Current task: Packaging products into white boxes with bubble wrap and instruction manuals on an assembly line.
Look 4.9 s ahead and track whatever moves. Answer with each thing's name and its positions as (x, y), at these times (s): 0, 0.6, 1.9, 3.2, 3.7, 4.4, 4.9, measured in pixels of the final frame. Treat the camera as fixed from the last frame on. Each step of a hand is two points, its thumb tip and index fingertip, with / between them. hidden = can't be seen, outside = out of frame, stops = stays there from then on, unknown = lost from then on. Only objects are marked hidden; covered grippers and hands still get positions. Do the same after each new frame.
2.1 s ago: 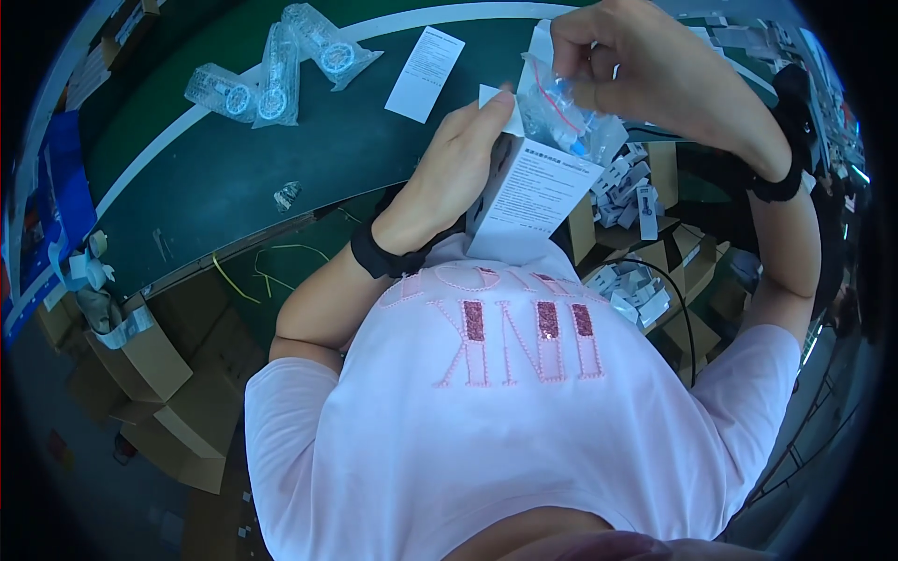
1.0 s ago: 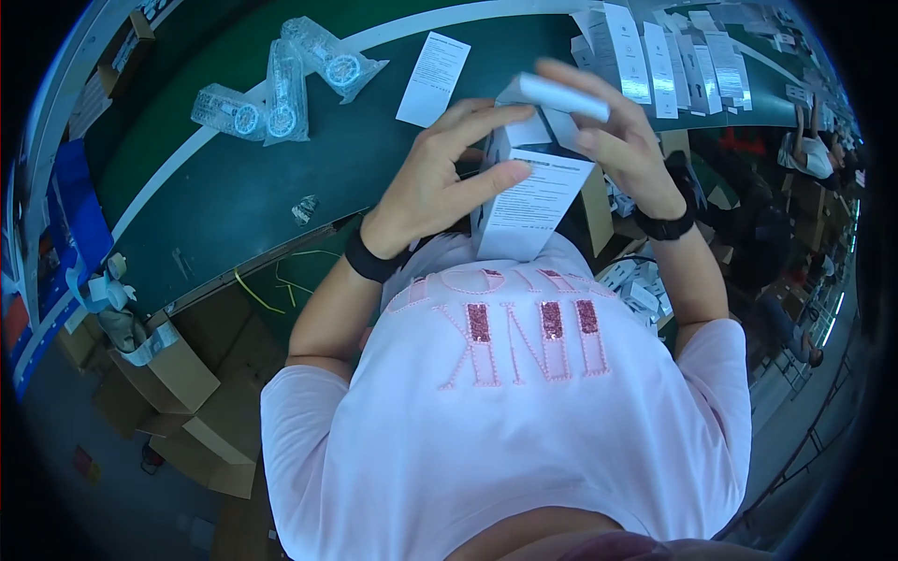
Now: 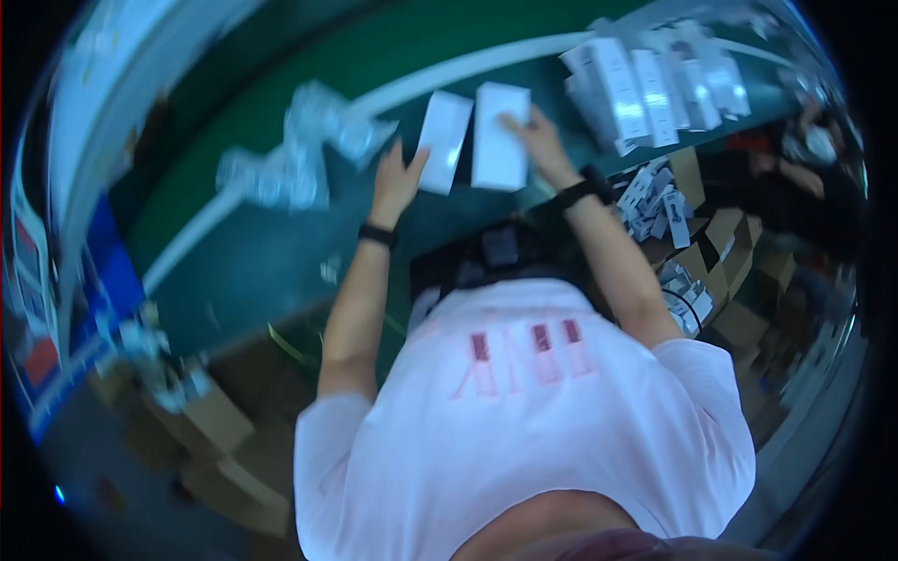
white product box: (501, 136) (727, 135) hidden hidden hidden hidden hidden
white product box: hidden hidden (724, 26) (786, 165) (781, 152) (757, 210) (816, 158)
white product box: hidden hidden hidden hidden hidden outside (768, 106)
left hand: (426, 151)/(396, 140) (698, 173)/(690, 152) outside (681, 0)/outside (709, 29)/(697, 8) outside (770, 115)/(770, 107)
right hand: (497, 125)/(501, 111) (738, 184)/(771, 156) (730, 33)/(732, 37) (799, 190)/(795, 190) (792, 180)/(791, 181) (767, 231)/(767, 234) (834, 190)/(833, 189)

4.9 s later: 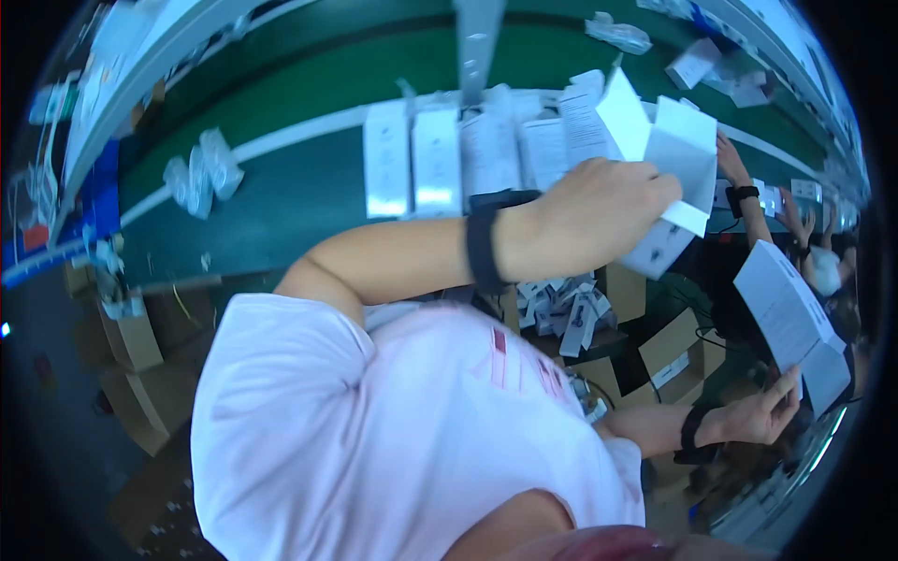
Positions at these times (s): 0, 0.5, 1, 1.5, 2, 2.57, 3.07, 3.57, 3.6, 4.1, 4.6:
white product box: (786, 311) (456, 167) (376, 157) (376, 157) (376, 157) hidden hidden hidden hidden hidden hidden
white product box: (665, 196) (243, 250) (323, 195) (314, 210) (286, 223) (270, 217) (270, 217) (270, 217) (270, 217) (243, 250) (200, 250)
bubble-wrapped handheld fan: (220, 163) (220, 163) (220, 163) (220, 163) (220, 163) (219, 156) (137, 224) (296, 196) (310, 189) (193, 177) (134, 207)
left hand: (646, 209)/(651, 194) (221, 234)/(222, 211) (294, 211)/(289, 198) (258, 200)/(310, 215) (267, 216)/(276, 195) (229, 183)/(229, 161) (152, 264)/(191, 223) (234, 215)/(233, 190) (241, 201)/(241, 187) (207, 195)/(220, 206) (160, 212)/(185, 209)
right hand: (792, 374)/(792, 370) (457, 105)/(484, 100) (312, 193)/(345, 184) (294, 186)/(315, 201) (261, 249)/(272, 198) (202, 151)/(208, 113) (136, 235)/(126, 231) (298, 157)/(320, 143) (313, 148)/(333, 137) (182, 112)/(183, 112) (139, 198)/(144, 182)

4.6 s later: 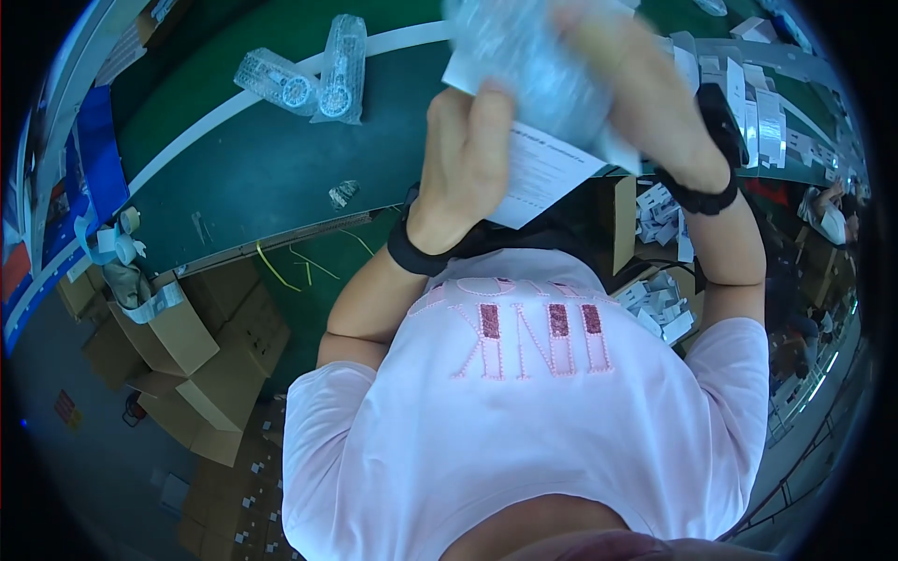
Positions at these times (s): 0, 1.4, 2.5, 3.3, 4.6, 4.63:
white product box: (536, 175) (537, 253) (560, 205) (579, 95) stops
left hand: (504, 94)/(508, 98) (532, 226)/(501, 130) (563, 187)/(572, 122) (640, 109)/(600, 54) (579, 104)/(540, 36) (571, 110)/(544, 49)
right hand: (590, 53)/(547, 14) (586, 225)/(562, 223) (601, 195)/(589, 150) (698, 154)/(707, 112) (599, 119)/(623, 45) (610, 146)/(631, 67)

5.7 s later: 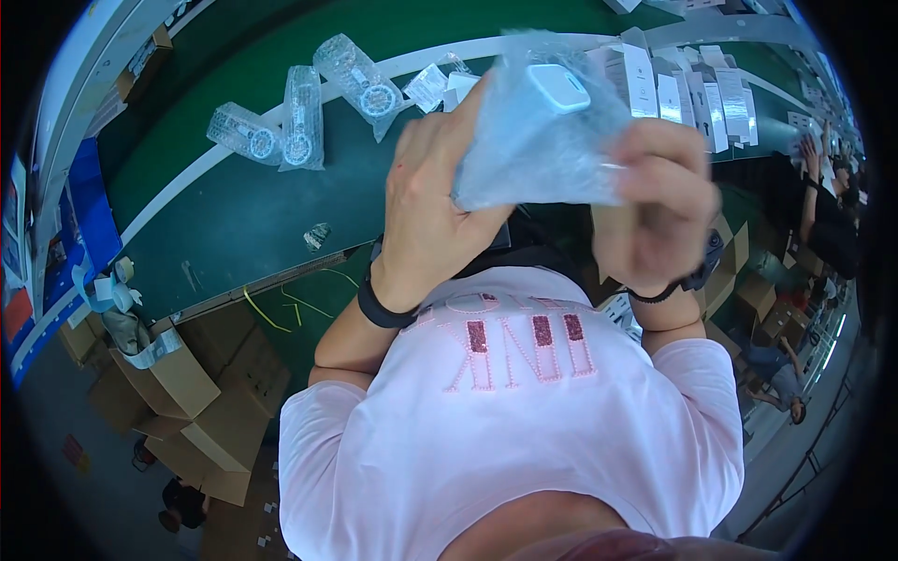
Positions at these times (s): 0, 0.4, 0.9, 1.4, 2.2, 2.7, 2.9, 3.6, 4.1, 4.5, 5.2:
white product box: (460, 93) (460, 93) (496, 162) (424, 236) (277, 251) (327, 284) (322, 293) (369, 264) (487, 215) (567, 133) (562, 91)
white product box: hidden hidden hidden hidden hidden hidden hidden hidden outside outside (457, 39)
bubble-wrapped handheld fan: (544, 126) (619, 198) (546, 35) (493, 146) (376, 135) hidden hidden hidden hidden hidden hidden
small plastic accessory bag: (431, 84) (431, 84) (431, 84) (431, 84) (304, 62) (417, 190) hidden hidden hidden hidden hidden
left hand: (509, 183)/(496, 85) (588, 245)/(589, 200) (460, 106)/(451, 125) (449, 151)/(461, 168) (341, 163)/(359, 145) (406, 192)/(415, 151) (407, 203)/(397, 148) (420, 225)/(429, 169) (469, 175)/(466, 121) (534, 87)/(533, 78) (445, 16)/(460, 27)
right hand: (609, 179)/(629, 182) (635, 180)/(623, 105) outside (490, 137)/(455, 103) outside (445, 196)/(439, 204) (456, 196)/(453, 178) (468, 192)/(445, 133) (515, 179)/(491, 147) (613, 43)/(630, 5) (529, 147)/(521, 101)

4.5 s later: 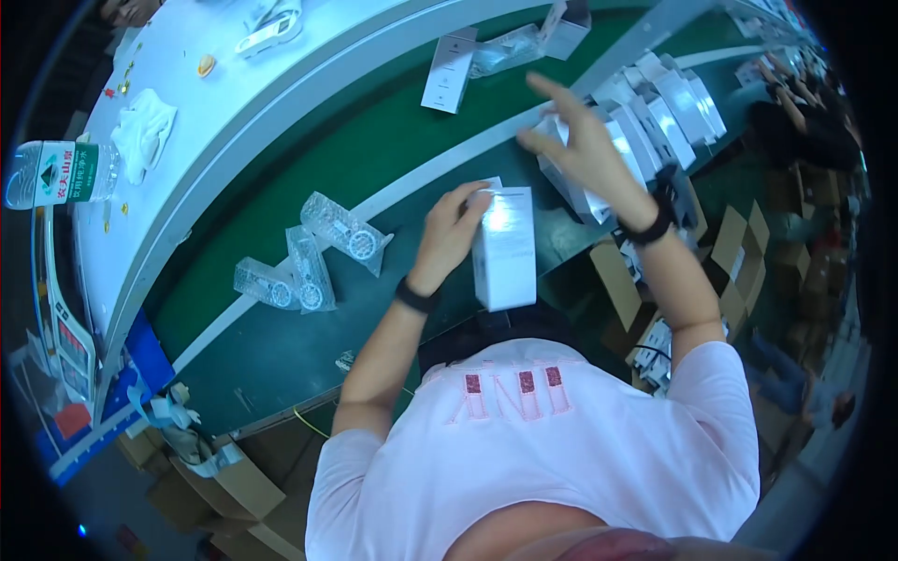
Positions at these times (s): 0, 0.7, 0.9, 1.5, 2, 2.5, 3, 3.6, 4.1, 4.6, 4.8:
white product box: (505, 247) (499, 207) (500, 203) (487, 216) stops
white product box: (492, 215) (485, 220) (483, 221) (470, 217) stops
white product box: (449, 72) (407, 180) (408, 245) (386, 310) (337, 309) (337, 309) (360, 317) (339, 318) (375, 302) (333, 347) (358, 381)
bubble-wrapped handheld fan: (345, 231) (345, 231) (345, 231) (352, 224) (305, 341) (322, 341) (422, 221) (251, 381) (350, 290) (306, 336) (338, 340)
left hand: (480, 203)/(481, 191) (391, 163)/(410, 162) (381, 236)/(416, 229) (395, 328)/(357, 298) (347, 363)/(350, 293) (326, 351)/(380, 317) (380, 306)/(319, 306) (374, 301)/(308, 303) (410, 305)/(350, 275) (355, 351)/(323, 340) (351, 395)/(343, 339)
right hand: (522, 142)/(529, 90) (492, 256)/(475, 217) (505, 241)/(484, 217) (353, 220)/(358, 181) (340, 321)/(296, 253) (345, 346)/(303, 317) (443, 147)/(435, 134) (292, 274)/(251, 251) (371, 228)/(361, 215) (429, 224)/(429, 194) (427, 225)/(434, 216)

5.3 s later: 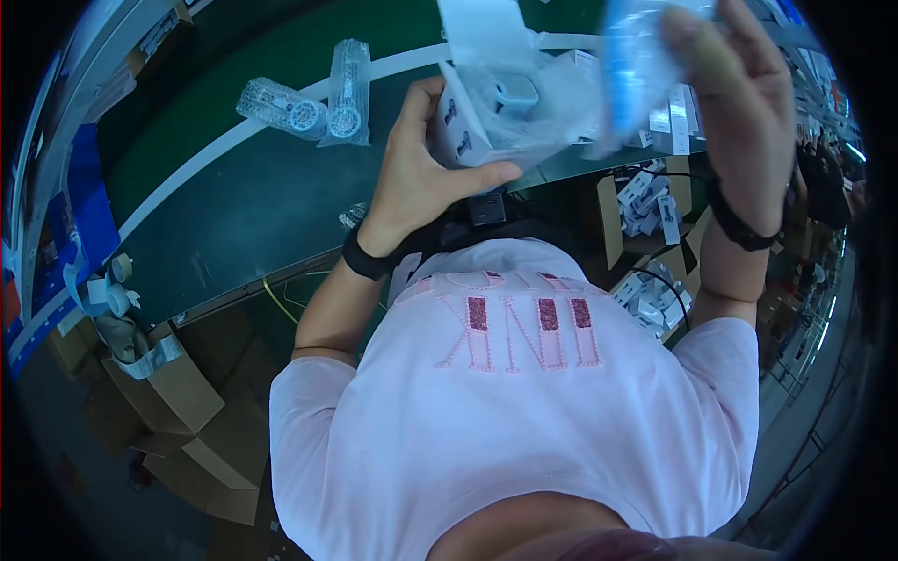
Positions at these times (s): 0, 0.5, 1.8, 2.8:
white product box: (484, 126) (504, 182) (589, 172) (614, 98)
small plastic accessory bag: (643, 63) (522, 102) hidden hidden
left hand: (512, 176)/(466, 86) (513, 187)/(467, 118) (564, 191)/(535, 114) (455, 16)/outside
right hand: (655, 26)/outside (559, 81)/(560, 51) (608, 148)/(568, 123) (609, 98)/(601, 88)

